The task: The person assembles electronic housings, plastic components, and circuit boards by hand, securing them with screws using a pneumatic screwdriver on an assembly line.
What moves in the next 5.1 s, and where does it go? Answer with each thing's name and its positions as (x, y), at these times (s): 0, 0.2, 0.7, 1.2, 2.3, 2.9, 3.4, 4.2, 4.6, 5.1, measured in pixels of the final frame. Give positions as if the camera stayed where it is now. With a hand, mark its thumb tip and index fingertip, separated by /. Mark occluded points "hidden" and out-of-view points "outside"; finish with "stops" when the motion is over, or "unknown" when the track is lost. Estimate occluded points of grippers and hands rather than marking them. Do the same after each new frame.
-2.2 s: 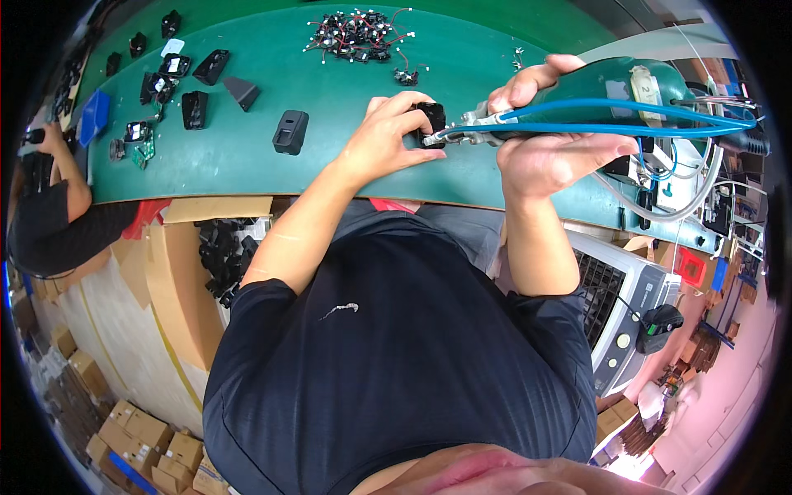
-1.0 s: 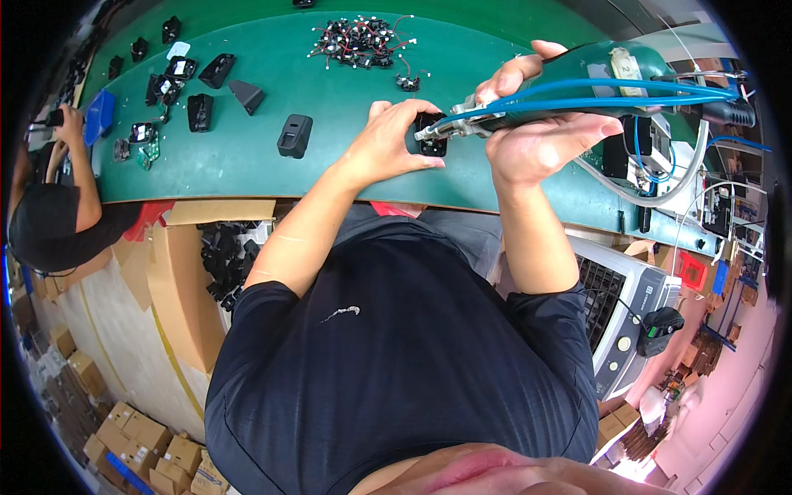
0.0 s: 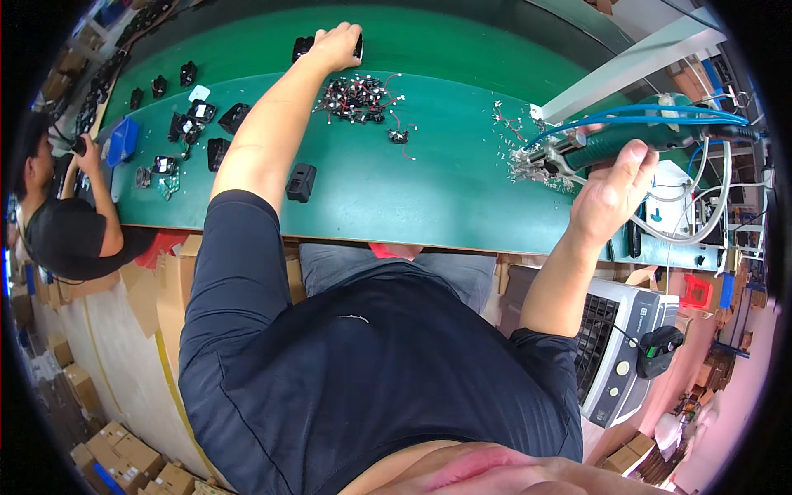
green pneumatic screwdriver: (619, 144) (613, 90) (613, 90) (613, 90) (613, 90) (613, 90) (613, 90) (613, 90) (610, 100) (558, 137)
black plastic housing: (356, 47) (359, 41) (328, 63) stops
black plastic housing: (301, 182) (301, 182) (301, 182) (301, 174) (411, 196) (419, 190) (423, 189) stops
small black wired component: (402, 137) (402, 137) (407, 137) (413, 127) (434, 182) (439, 190) (426, 201) stops
left hand: (354, 61)/(357, 30) (357, 54)/(358, 23) (311, 204)/(282, 167) (314, 185)/(292, 153) (399, 194)/(406, 176) (418, 214)/(418, 161) (422, 215)/(427, 163) (427, 212)/(431, 156) (426, 212)/(424, 183) (427, 215)/(422, 192)
right hand: (636, 141)/(631, 122) (555, 174)/(590, 159) (399, 144)/(405, 129) (404, 135)/(413, 117) (450, 181)/(439, 172) (443, 193)/(443, 182) (430, 205)/(432, 199) (522, 132)/(538, 109) (660, 108)/(624, 63) (662, 176)/(600, 78)

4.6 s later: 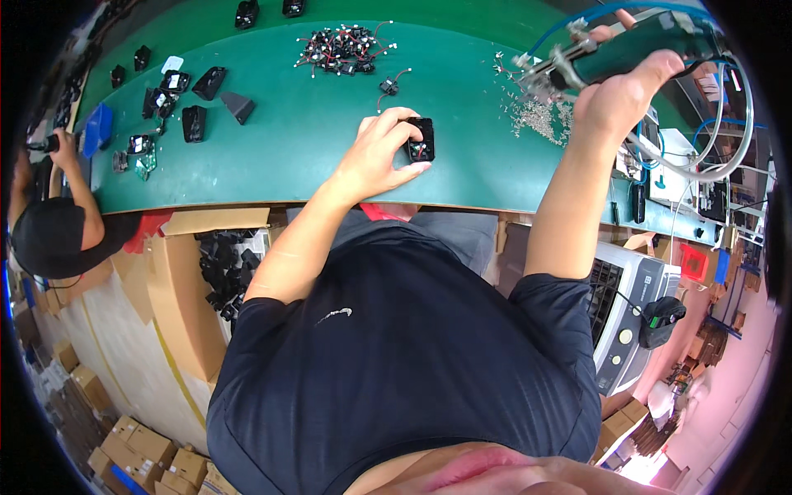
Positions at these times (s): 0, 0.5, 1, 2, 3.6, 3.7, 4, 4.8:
green pneumatic screwdriver: (625, 52) (578, 82) (568, 92) (609, 88) (637, 98) (636, 98) (625, 35) (625, 35)
black plastic housing: (420, 140) (419, 141) (422, 141) (423, 144) outside (353, 1) outside outside
black plastic housing: (238, 108) (238, 108) (238, 108) (238, 108) (238, 108) (238, 108) (238, 108) (259, 137)
left hand: (420, 167)/(417, 136) (422, 170)/(415, 145) (425, 171)/(417, 146) (425, 172)/(421, 124) (357, 16)/outside (356, 16)/outside (248, 60)/(234, 37) (291, 131)/(278, 111)
right hand: (682, 68)/(639, 18) (697, 140)/(630, 21) (629, 152)/(524, 46) (683, 190)/(578, 22) (644, 93)/(657, 91) (645, 101)/(671, 105) (392, 101)/(402, 83) (400, 84)/(398, 69)

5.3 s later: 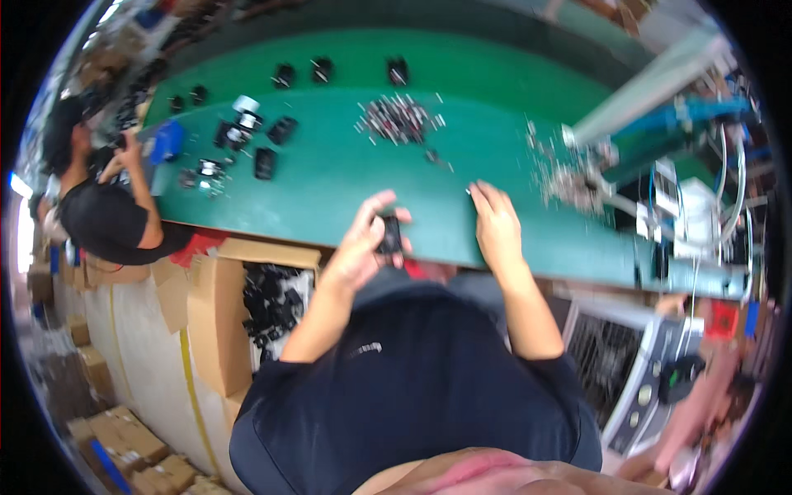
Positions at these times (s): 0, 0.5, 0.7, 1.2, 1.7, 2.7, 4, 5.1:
green pneumatic screwdriver: (656, 146) (656, 146) (656, 146) (656, 146) (656, 146) (656, 146) (584, 166) (576, 159)
black plastic housing: (390, 235) (421, 216) (420, 215) (451, 221) (455, 224) (473, 206) (466, 214) (466, 216)
small black wired component: (471, 191) (469, 207) (469, 212) (446, 230) (449, 230) (456, 208) (463, 219) (466, 223)
left hand: (376, 221)/(392, 197) (415, 242)/(403, 193) (420, 244)/(404, 194) (442, 242)/(444, 192) (449, 245)/(452, 193) (462, 227)/(462, 175) (467, 237)/(462, 214) (468, 239)/(468, 191)
right hand: (483, 209)/(473, 188) (476, 218)/(480, 202) (468, 211)/(473, 203) (449, 238)/(448, 226) (455, 235)/(455, 228) (556, 175)/(588, 154) (629, 216)/(545, 136) (623, 204)/(537, 126)

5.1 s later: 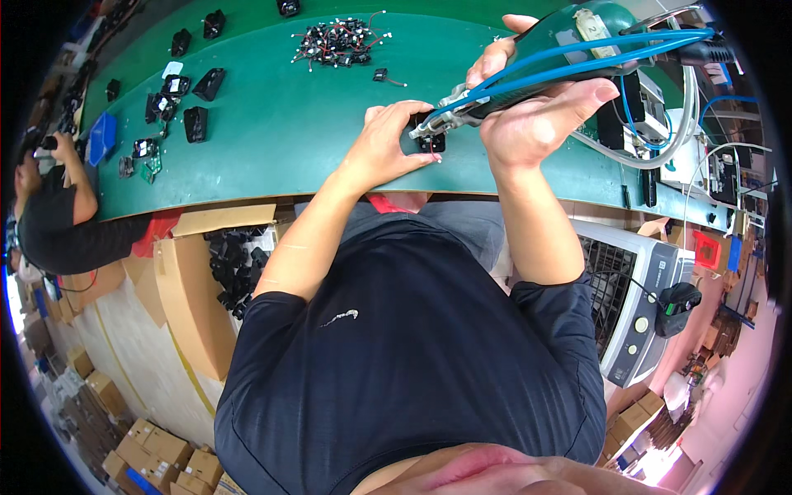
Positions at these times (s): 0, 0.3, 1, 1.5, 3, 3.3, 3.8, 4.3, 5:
green pneumatic screwdriver: (559, 62) (558, 65) (629, 70) (665, 47) (665, 47) (665, 47) (665, 47) (665, 47) (596, 38)
black plastic housing: (428, 132) (427, 129) outside outside stops
black plastic housing: (209, 84) (209, 84) (209, 84) hidden (373, 116) (405, 120) (406, 124) stops
small black wired component: (380, 75) (380, 75) (380, 75) (380, 75) (441, 136) (445, 128) (412, 138) stops
left hand: (434, 160)/(427, 106) (434, 159)/(427, 104) (347, 4)/outside (239, 49)/(215, 31) (393, 140)/(359, 86) (412, 147)/(400, 90) (412, 155)/(410, 104) (415, 152)/(411, 106) (418, 156)/(409, 132)
right hand: (629, 116)/(508, 21) (619, 119)/(501, 31) (653, 74)/(621, 32) (425, 89)/(434, 65) (447, 142)/(442, 134) (448, 135)/(447, 127) (418, 140)/(417, 133) (480, 121)/(499, 97) (707, 46)/outside

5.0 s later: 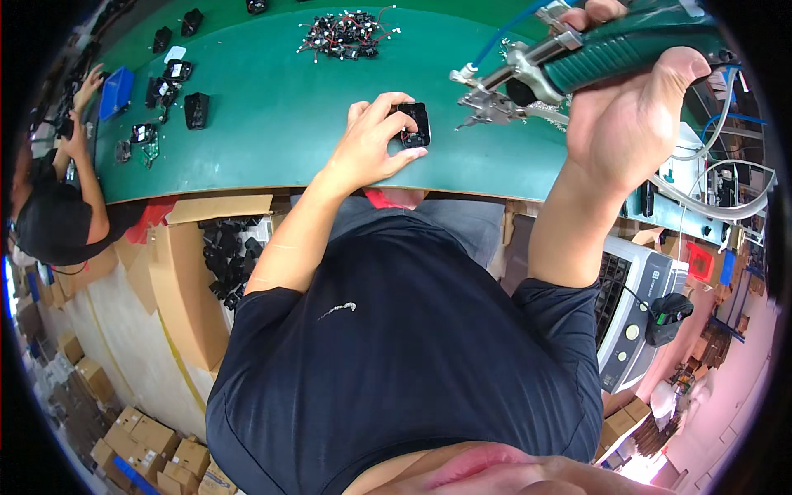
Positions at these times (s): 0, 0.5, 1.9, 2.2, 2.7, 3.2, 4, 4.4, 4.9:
green pneumatic screwdriver: (613, 54) (568, 77) (554, 65) (556, 64) (538, 46) (631, 84) (642, 15) stops
black plastic housing: (413, 125) (412, 127) (414, 132) (413, 129) (410, 126) outside outside stops
black plastic housing: (197, 110) (197, 110) (197, 110) (197, 110) (197, 110) (197, 110) (224, 131) (234, 142) (344, 130)
small black wired component: hidden hidden hidden hidden hidden hidden (381, 52) (379, 68) (444, 139)
left hand: (419, 155)/(412, 129) (420, 157)/(414, 126) (422, 161)/(415, 105) (422, 160)/(415, 102) (421, 157)/(414, 96) (343, 2)/outside (243, 139)/(217, 98) (264, 151)/(229, 111) (359, 161)/(337, 105)
right hand: (721, 73)/outside (632, 140)/(524, 24) (608, 117)/(495, 21) (613, 120)/(501, 20) (600, 89)/(504, 12) (657, 93)/(629, 61) (371, 65)/(380, 47) (374, 69)/(371, 51) (446, 148)/(448, 133)

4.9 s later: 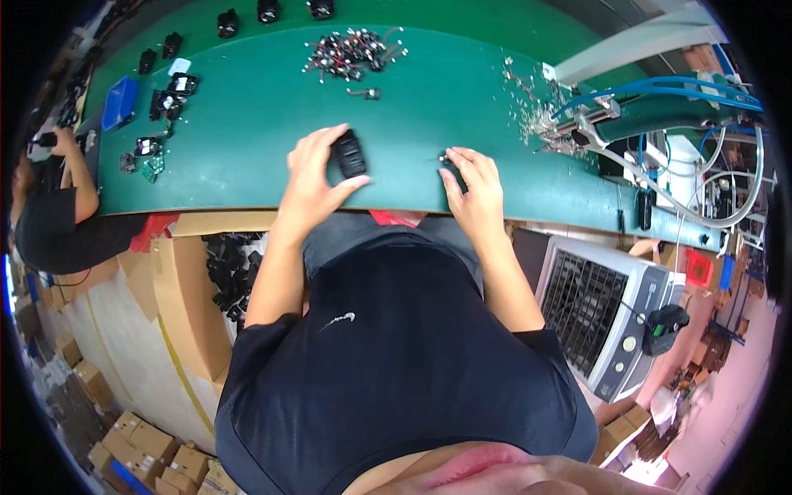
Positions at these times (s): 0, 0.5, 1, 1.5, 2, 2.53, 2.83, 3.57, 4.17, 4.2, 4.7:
green pneumatic screwdriver: (656, 116) (656, 116) (656, 116) (656, 116) (656, 116) (605, 77) (570, 92) (559, 88) (563, 81) (563, 81) (543, 84)
black plastic housing: (350, 153) (415, 151) stops
small black wired component: (447, 160) (439, 164) (421, 170) (416, 165) stops
left hand: (363, 182)/(342, 126) (419, 178)/(418, 122) (419, 183)/(423, 125) (419, 182)/(425, 127) (423, 178)/(420, 134) (421, 178)/(411, 150) (423, 177)/(412, 151) (423, 176)/(414, 147) (426, 181)/(414, 122) stops
right hand: (448, 169)/(451, 154) (445, 172)/(447, 163) (426, 174)/(427, 164) (424, 171)/(423, 162) (622, 113)/(675, 124) (668, 132)/(583, 33) (630, 161)/(520, 53) (626, 161)/(521, 50) (621, 144)/(509, 43) (620, 145)/(508, 44) (589, 141)/(478, 55)

